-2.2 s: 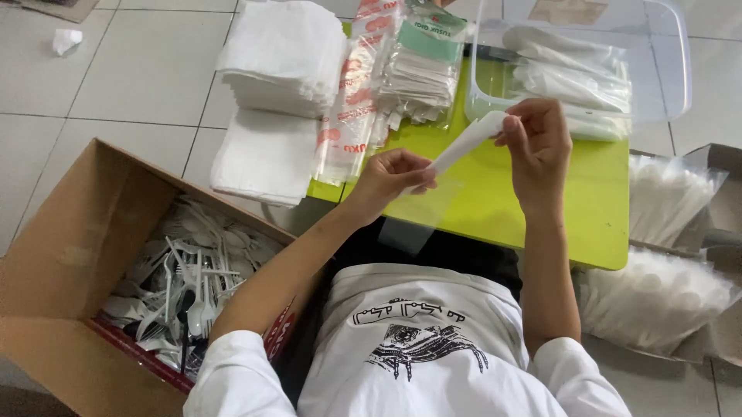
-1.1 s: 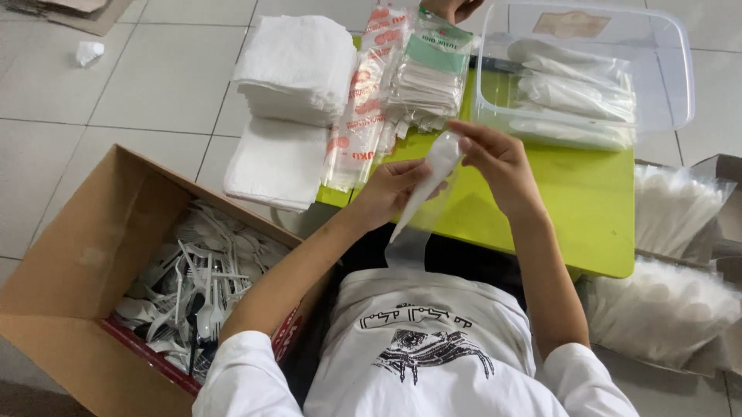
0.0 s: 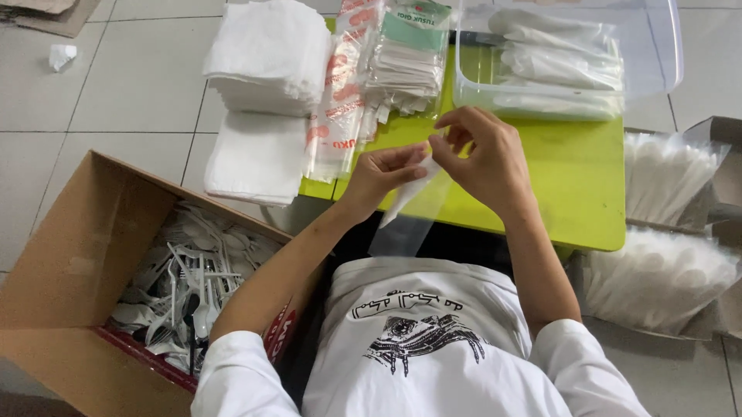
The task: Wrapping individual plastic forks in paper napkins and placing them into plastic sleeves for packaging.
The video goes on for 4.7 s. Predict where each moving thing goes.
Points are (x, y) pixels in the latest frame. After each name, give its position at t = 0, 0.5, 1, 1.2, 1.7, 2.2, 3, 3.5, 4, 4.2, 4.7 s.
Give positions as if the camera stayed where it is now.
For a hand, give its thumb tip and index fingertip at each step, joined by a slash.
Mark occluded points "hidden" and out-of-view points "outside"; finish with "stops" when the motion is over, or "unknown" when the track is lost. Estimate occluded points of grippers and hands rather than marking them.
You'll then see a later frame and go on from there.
napkin-wrapped plastic cutlery: (413, 185) (409, 209) (409, 173) (410, 173) (426, 161) (400, 138) (423, 138) (401, 170) (411, 189) (413, 195) (421, 184)
clear plastic sleeve: (415, 202) (405, 215) (416, 174) (417, 178) (423, 164) (405, 147) (422, 144) (406, 175) (411, 196) (413, 203) (424, 195)
left hand: (424, 173)/(423, 148) (407, 154)/(409, 135) (365, 128)/(368, 114) (363, 126)/(364, 108) (394, 140)/(393, 131) (363, 120)/(362, 112) (372, 124)/(369, 110) (387, 140)/(382, 125) (423, 180)/(413, 146) (426, 182)/(418, 152) (412, 179)/(427, 158)
right hand: (429, 142)/(439, 128) (415, 150)/(415, 150) (419, 192)/(419, 161) (423, 190)/(428, 182) (442, 196)/(444, 170) (452, 181)/(454, 169) (477, 161)/(481, 148) (463, 182)/(466, 162) (429, 157)/(430, 151) (426, 157)/(425, 143) (434, 132)/(425, 125)

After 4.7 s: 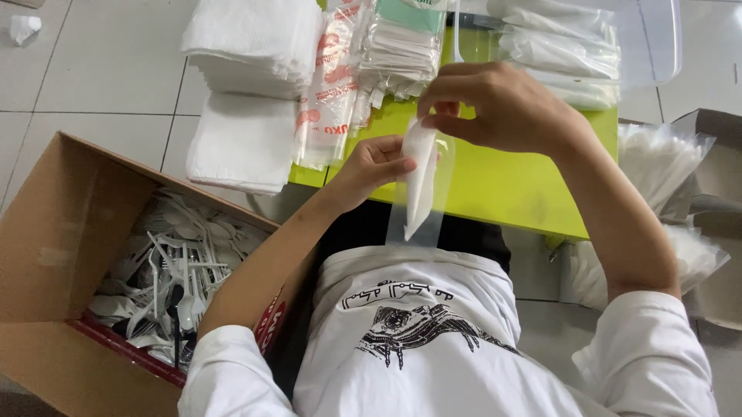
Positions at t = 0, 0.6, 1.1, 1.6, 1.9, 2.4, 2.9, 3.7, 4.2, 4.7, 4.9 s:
napkin-wrapped plastic cutlery: (420, 174) (417, 170) (411, 163) (410, 167) (414, 169) (409, 174) (407, 169) (405, 162) (406, 159) stops
clear plastic sleeve: (423, 185) (423, 181) (420, 181) (416, 184) (421, 184) (415, 181) (414, 178) (416, 175) (418, 175) (414, 167) (412, 159)
left hand: (411, 169)/(425, 147) (416, 166)/(427, 157) (410, 157)/(423, 142) (421, 161)/(429, 143) (423, 165)/(431, 151) (418, 166)/(429, 146) (408, 150)/(418, 136) (407, 152)/(417, 120) (411, 150)/(420, 128) (399, 133)/(412, 116) (407, 138)/(413, 115)
right hand: (435, 120)/(425, 112) (431, 125)/(435, 109) (435, 116)/(429, 96) (451, 134)/(443, 118) (452, 136)/(443, 121) (453, 130)/(442, 122) (435, 127)/(435, 103) (435, 113)/(438, 110) (435, 117)/(428, 101) (436, 88)/(422, 90) (435, 115)/(437, 104)

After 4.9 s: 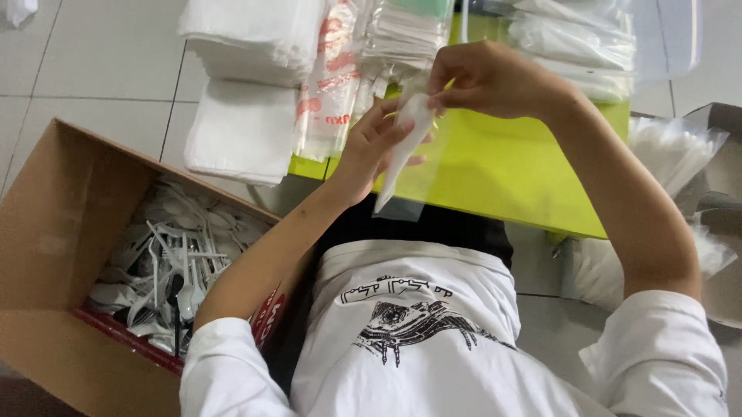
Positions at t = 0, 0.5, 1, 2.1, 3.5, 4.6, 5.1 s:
napkin-wrapped plastic cutlery: (405, 147) outside outside (483, 1) hidden hidden hidden
clear plastic sleeve: (413, 151) (505, 3) outside (482, 3) hidden hidden hidden
white plastic spoon: hidden hidden hidden hidden hidden (135, 285) (157, 262)
left hand: (407, 129)/(414, 106) outside outside outside (217, 338)/(207, 336) (187, 316)/(178, 334) (186, 314)/(189, 310)
right hand: (436, 106)/(439, 95) (523, 38)/outside outside (528, 9)/outside (220, 285)/(207, 285) (170, 279)/(176, 277) (183, 262)/(184, 262)

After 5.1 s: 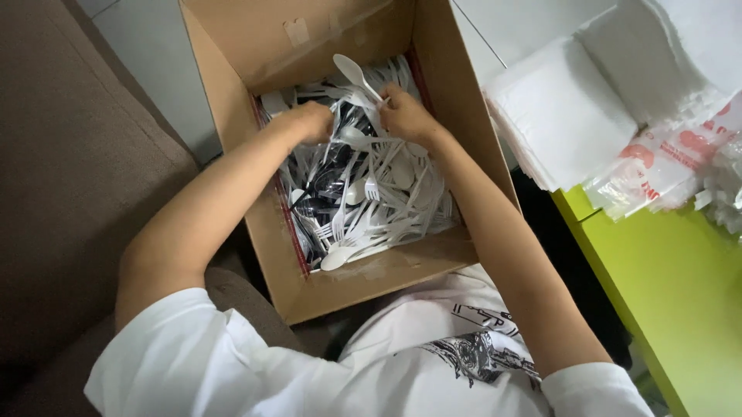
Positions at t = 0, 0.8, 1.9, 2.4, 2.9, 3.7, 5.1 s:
white plastic fork: hidden hidden (344, 85) (392, 73) (397, 77) (375, 67) (352, 70)
white plastic spoon: hidden hidden hidden hidden hidden (368, 53) (350, 71)
left hand: (325, 141)/(325, 138) (292, 114)/(295, 113) (341, 87)/(334, 86) (351, 79)/(341, 73) (239, 92)/(244, 84) (340, 29)/(339, 26) (333, 51)/(337, 40)
right hand: (381, 106)/(376, 103) (407, 113)/(401, 109) (353, 109)/(349, 119) (375, 99)/(369, 99) (384, 107)/(377, 109) (374, 106)/(370, 102) (380, 100)/(384, 100)

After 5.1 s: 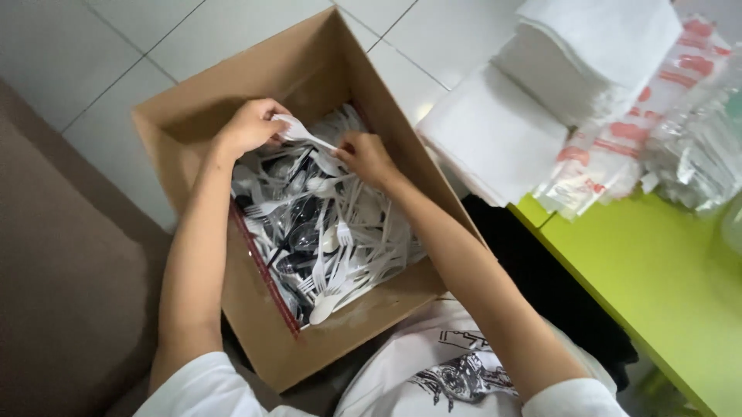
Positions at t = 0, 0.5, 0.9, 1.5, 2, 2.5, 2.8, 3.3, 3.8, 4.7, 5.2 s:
white plastic fork: (305, 136) (328, 101) (506, 80) outside outside outside outside (730, 286) (678, 295) (652, 283) (651, 285)
white plastic spoon: (304, 137) (327, 103) (501, 82) outside outside outside outside (733, 282) (678, 295) (651, 284) (650, 286)
white paper napkin: hidden hidden hidden (536, 131) (666, 285) (639, 283) (663, 289) (682, 272) (709, 263) (679, 257) (677, 258)
left hand: (285, 124)/(287, 114) (314, 69)/(317, 56) (470, 54)/(486, 24) (546, 133)/(554, 100) (648, 317)/(689, 283) (623, 323)/(668, 285) (625, 321)/(671, 281) (634, 309)/(664, 273) (661, 295)/(674, 293) (619, 266)/(646, 271) (622, 274)/(640, 275)
right hand: (335, 155)/(339, 154) (348, 143)/(346, 137) (516, 157)/(521, 149) outside (724, 340)/(735, 337) (721, 337)/(733, 324) (720, 336)/(724, 322) (717, 317)/(725, 310) (689, 310)/(699, 296) (694, 313)/(696, 305) (700, 326)/(689, 308)

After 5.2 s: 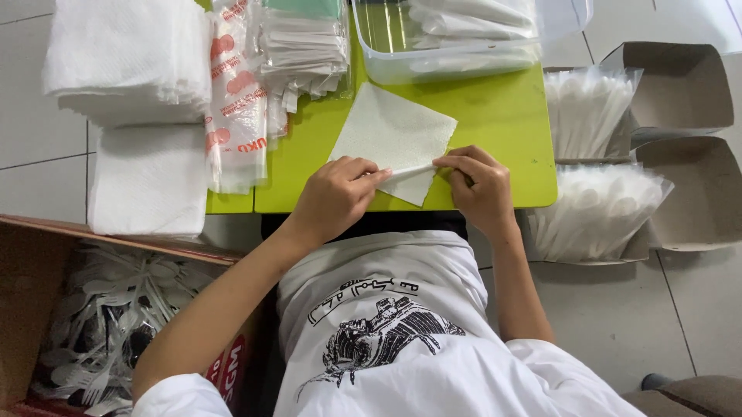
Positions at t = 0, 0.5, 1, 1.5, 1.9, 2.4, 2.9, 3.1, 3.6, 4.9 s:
white plastic fork: (400, 173) (402, 179) (405, 179) (413, 178) (415, 179) (408, 181) hidden hidden hidden hidden
white plastic spoon: (400, 174) (402, 180) (405, 180) (413, 179) (416, 180) (408, 182) hidden hidden hidden hidden
white paper napkin: (394, 140) (398, 141) (406, 140) (413, 137) (415, 139) (416, 137) (401, 131) (402, 125) (402, 127) (403, 133)
left hand: (376, 183)/(385, 174) (380, 186)/(387, 178) (380, 190)/(391, 185) (383, 190)/(396, 186) (389, 190)/(398, 186) (391, 191)/(400, 184) (385, 182)/(400, 167) (384, 182)/(401, 174) (380, 185)/(396, 172) (360, 153)/(357, 139)
right hand: (457, 169)/(436, 165) (451, 170)/(438, 170) (417, 207)/(444, 168) (431, 210)/(452, 173) (446, 195)/(452, 171) (442, 187)/(435, 173) (427, 168)/(419, 140) (420, 164)/(422, 134) (422, 177)/(416, 170) (435, 167)/(425, 159)

